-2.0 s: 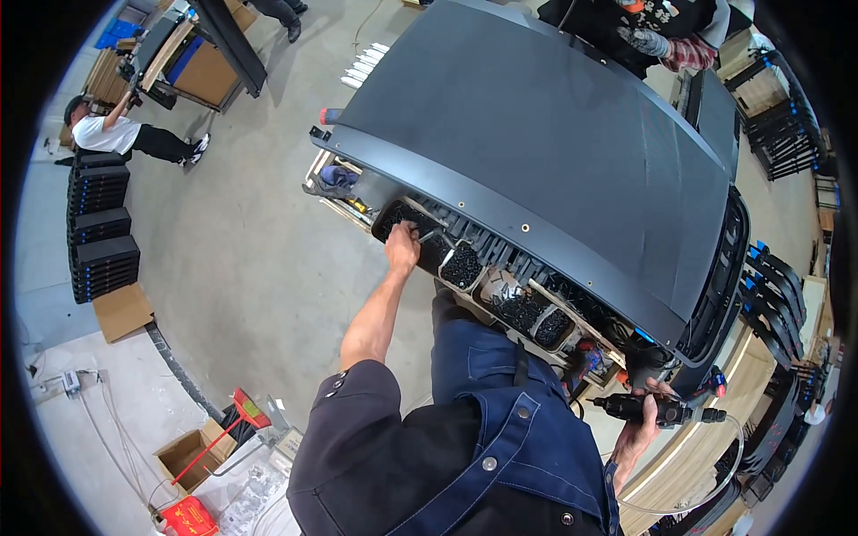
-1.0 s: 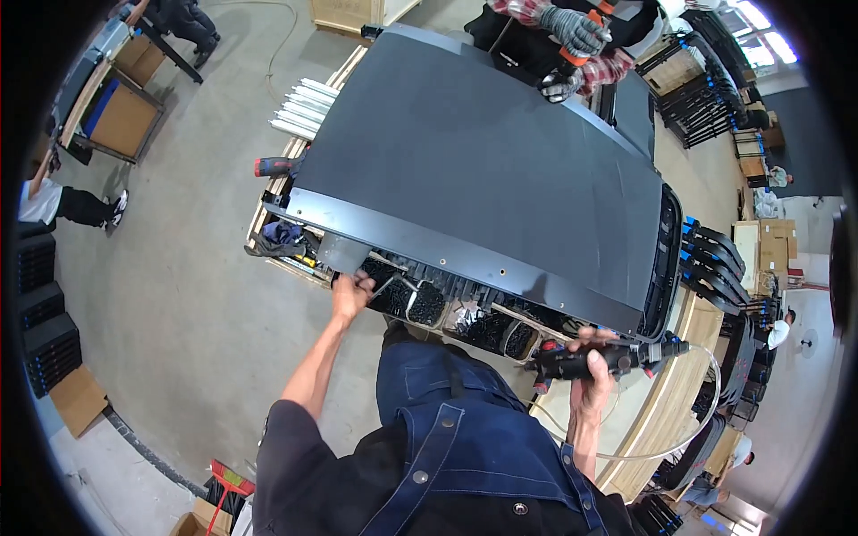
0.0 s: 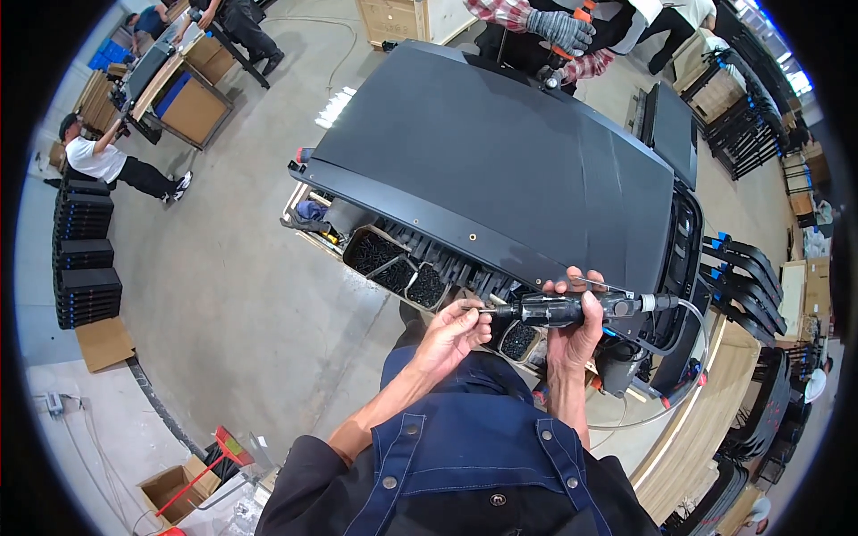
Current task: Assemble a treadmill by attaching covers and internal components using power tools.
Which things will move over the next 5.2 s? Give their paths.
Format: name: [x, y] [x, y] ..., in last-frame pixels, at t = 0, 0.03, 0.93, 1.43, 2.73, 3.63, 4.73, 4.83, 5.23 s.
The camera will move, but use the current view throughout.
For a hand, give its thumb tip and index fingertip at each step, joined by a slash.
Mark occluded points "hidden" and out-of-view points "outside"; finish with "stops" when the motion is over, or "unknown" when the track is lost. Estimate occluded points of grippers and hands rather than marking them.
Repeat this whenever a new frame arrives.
black pneumatic screwdriver: [570, 310] [570, 309] [493, 192] [501, 170] [488, 204] [490, 217] stops
small metal wrench: [386, 265] [386, 265] [386, 265] [386, 265] [386, 265] hidden [441, 320] [446, 322] [461, 321]
black bolt: [481, 310] [482, 309] [456, 225] [457, 228] hidden hidden hidden hidden hidden
left hand: [471, 311]/[478, 304] [471, 308]/[478, 302] [420, 226]/[435, 241] [418, 217]/[424, 225] [419, 220]/[426, 226] [394, 276]/[397, 263] [451, 323]/[448, 318] [457, 325]/[451, 316] [455, 324]/[456, 312]
right hand: [590, 295]/[592, 271] [589, 294]/[592, 271] [468, 226]/[473, 192] [475, 204]/[482, 172] [463, 228]/[468, 196] [433, 307]/[433, 301] [469, 318]/[460, 310] [474, 320]/[464, 312] [477, 318]/[470, 313]

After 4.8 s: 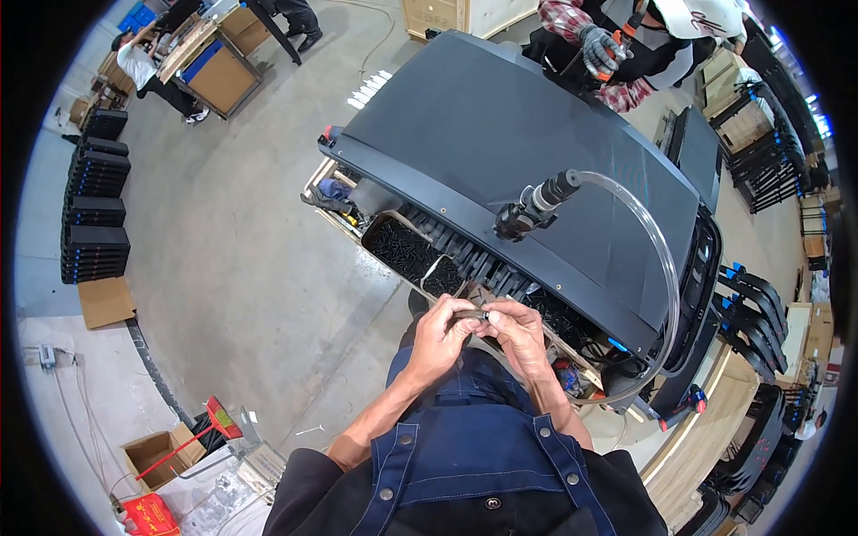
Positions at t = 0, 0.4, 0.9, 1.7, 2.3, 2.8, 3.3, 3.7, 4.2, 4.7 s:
black pneumatic screwdriver: [531, 210] [531, 210] [539, 206] [522, 183] [523, 192] [532, 198] [621, 299] [625, 482] [630, 422] [630, 416]
small metal wrench: [468, 314] [483, 315] [446, 315] [472, 283] [478, 285] [435, 258] [406, 249] stops
left hand: [477, 318]/[472, 309] [476, 317]/[479, 305] [477, 272]/[476, 278] [506, 252]/[507, 254] [508, 243]/[510, 243] [443, 272]/[442, 266] [472, 264]/[481, 260] [475, 236]/[478, 237] [461, 217]/[465, 236] [445, 257]/[449, 266]
right hand: [495, 315]/[486, 306] [498, 314]/[492, 308] [513, 250]/[549, 203] [504, 219]/[532, 194] [499, 223]/[527, 193] [508, 205]/[526, 183] [620, 295]/[643, 288] [615, 470]/[615, 479] [617, 414]/[623, 418] [596, 433]/[595, 428]

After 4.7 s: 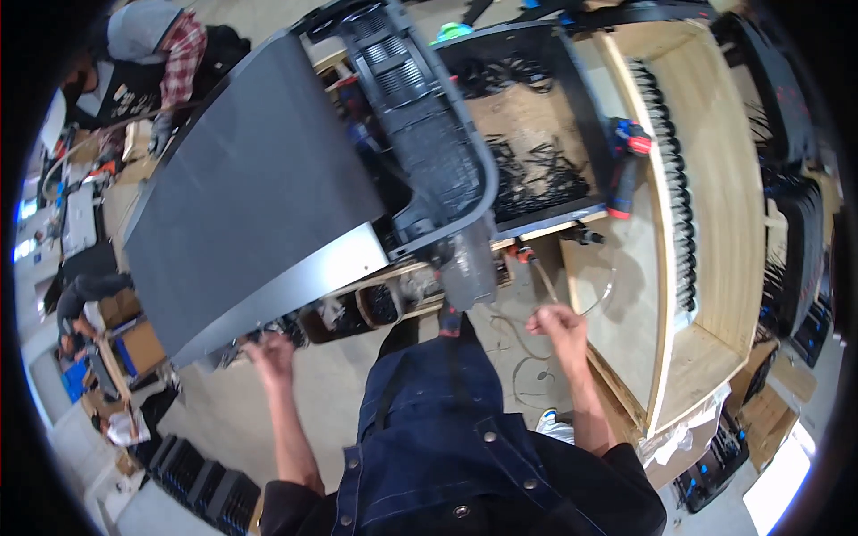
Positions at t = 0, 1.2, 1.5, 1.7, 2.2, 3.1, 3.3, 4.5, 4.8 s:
orange pneumatic screwdriver: [521, 252] [543, 343] [516, 394] [494, 433] [385, 433] [423, 385] [425, 342] [376, 287] [392, 323]
handful of small black screws: hidden [361, 305] [356, 309] [353, 311] [340, 323] [408, 289] [420, 269] [378, 331] [374, 332]
left hand: [257, 338]/[273, 330] [365, 310]/[362, 298] [350, 313]/[355, 298] [347, 305]/[354, 297] [333, 319]/[342, 318] [386, 274]/[407, 272] [398, 246]/[421, 247] [370, 323]/[383, 325] [366, 327]/[381, 327]
right hand: [543, 310]/[545, 298] [535, 339]/[557, 318] [522, 393]/[543, 365] [530, 442]/[529, 404] [370, 436]/[388, 400] [384, 381]/[415, 344] [373, 334]/[398, 291] [349, 283]/[319, 270] [338, 314]/[347, 269]

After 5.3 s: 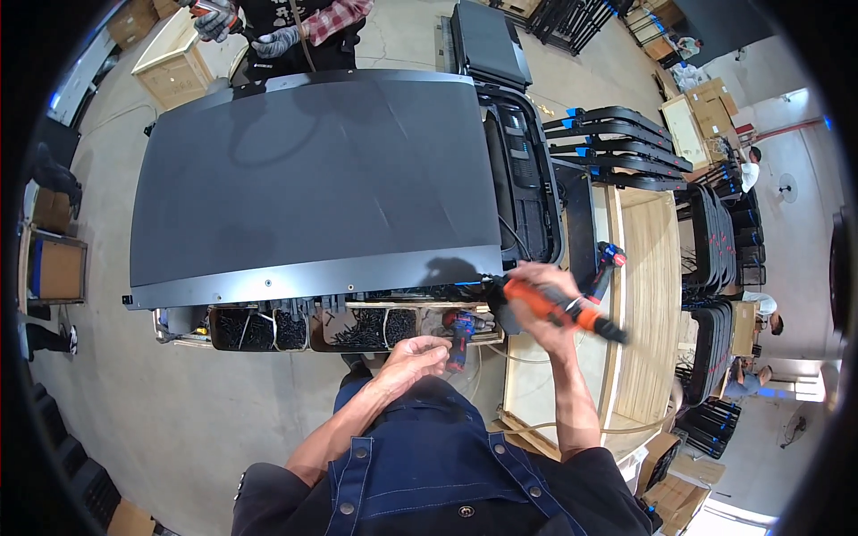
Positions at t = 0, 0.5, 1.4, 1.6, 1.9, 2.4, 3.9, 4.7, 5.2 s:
orange pneumatic screwdriver: [550, 303] [544, 293] [555, 322] [535, 320] [482, 315] [342, 301] [339, 295] [158, 293] [148, 286]
handful of small black screws: [441, 351] [450, 349] [425, 332] [412, 333] [378, 316] [362, 312] [276, 339] [206, 318] [207, 331]
left hand: [443, 349]/[448, 346] [452, 347]/[458, 342] [419, 322]/[430, 321] [408, 323]/[414, 321] [371, 302]/[385, 307] [357, 303]/[372, 316] [278, 340]/[277, 332] [199, 310]/[216, 317] [199, 326]/[215, 329]
right hand: [515, 299]/[534, 272] [505, 284]/[523, 269] [539, 329]/[555, 283] [523, 318]/[538, 278] [457, 311]/[482, 272] [331, 300]/[325, 274] [327, 287]/[347, 247] [175, 312]/[157, 294] [164, 301]/[153, 264]

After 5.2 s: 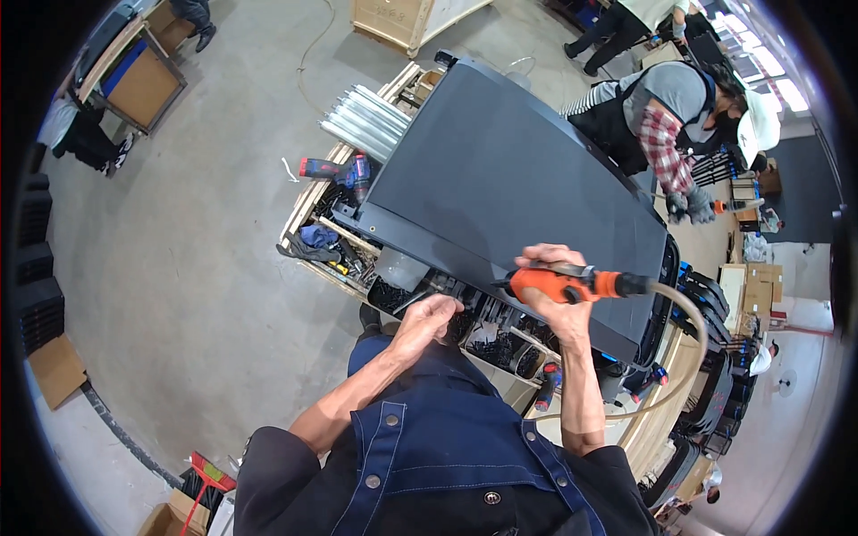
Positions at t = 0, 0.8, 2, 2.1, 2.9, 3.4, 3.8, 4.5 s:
orange pneumatic screwdriver: [560, 284] [581, 306] [386, 187] [386, 205] [592, 426] [593, 400] [580, 382] hidden
left hand: [451, 300]/[460, 309] [447, 288]/[459, 291] [380, 272]/[395, 291] [375, 276]/[388, 296] [473, 349]/[475, 345] [459, 333]/[456, 334] [500, 375]/[492, 373] [632, 444]/[633, 439]
right hand: [525, 290]/[546, 257] [567, 306]/[585, 271] [361, 220]/[359, 186] [360, 221]/[358, 190] [593, 416]/[598, 419] [583, 398]/[591, 396] [567, 391]/[566, 389] [587, 460]/[582, 461]

